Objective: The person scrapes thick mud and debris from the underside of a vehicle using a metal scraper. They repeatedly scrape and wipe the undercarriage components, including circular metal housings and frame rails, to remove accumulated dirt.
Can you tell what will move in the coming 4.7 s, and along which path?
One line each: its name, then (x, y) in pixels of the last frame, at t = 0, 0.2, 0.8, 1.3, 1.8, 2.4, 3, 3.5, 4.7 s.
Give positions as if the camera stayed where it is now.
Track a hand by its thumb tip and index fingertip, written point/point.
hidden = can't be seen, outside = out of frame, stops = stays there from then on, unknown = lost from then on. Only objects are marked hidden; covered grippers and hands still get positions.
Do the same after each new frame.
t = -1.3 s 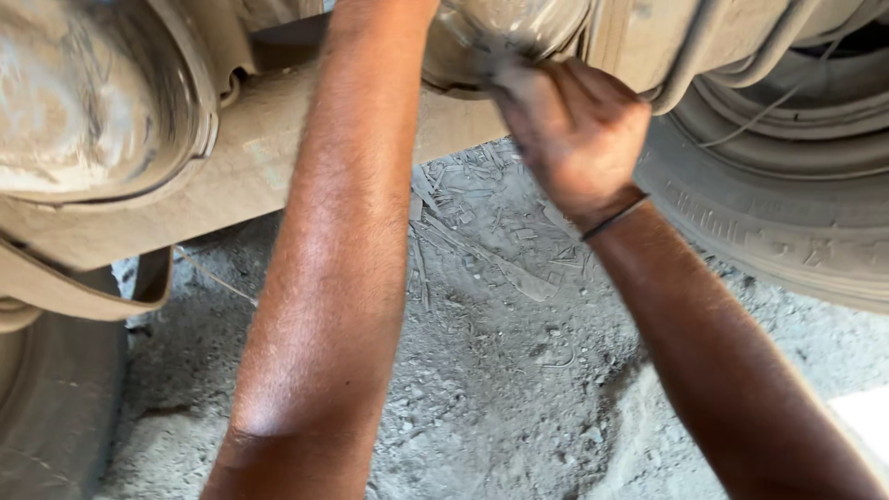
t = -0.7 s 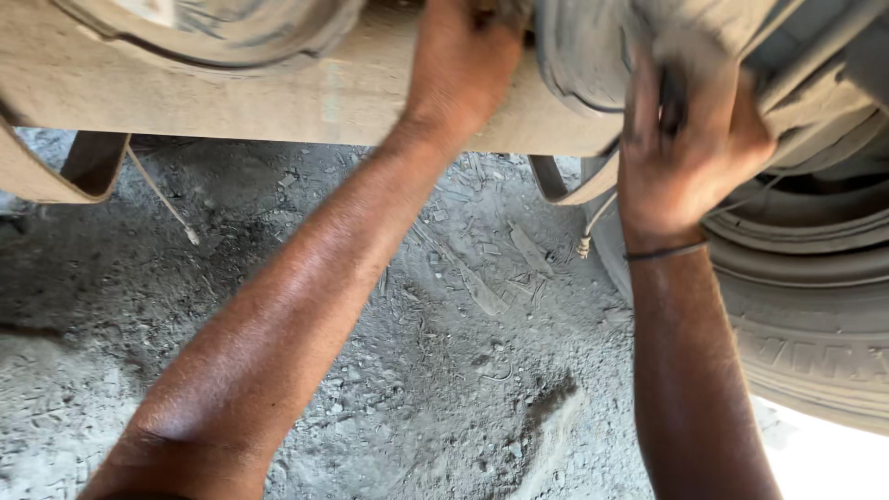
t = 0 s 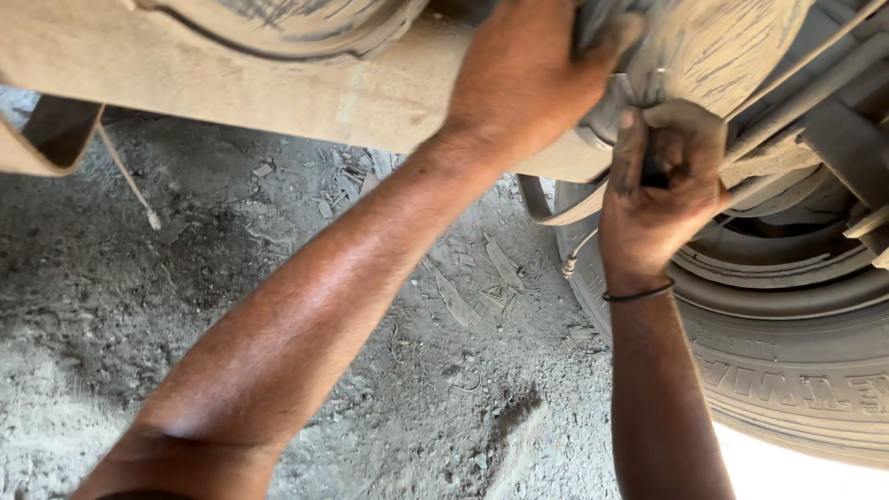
small metal scraper: (624, 94) (653, 121) hidden hidden hidden hidden (665, 108) (680, 131) hidden
left hand: (634, 30)/(590, 14) (625, 37)/(592, 13) (614, 45)/(594, 14) (604, 60)/(588, 29) (599, 56)/(586, 27) (593, 51)/(579, 29) (591, 56)/(586, 23) (596, 54)/(583, 33) (604, 51)/(588, 43)
right hand: (633, 121)/(648, 133) (662, 132)/(673, 139) (723, 60)/(725, 54) (736, 61)/(736, 51) (748, 66)/(748, 35) (748, 47)/(745, 27) (668, 144)/(670, 128) (666, 153)/(677, 133) (638, 170)/(618, 132)

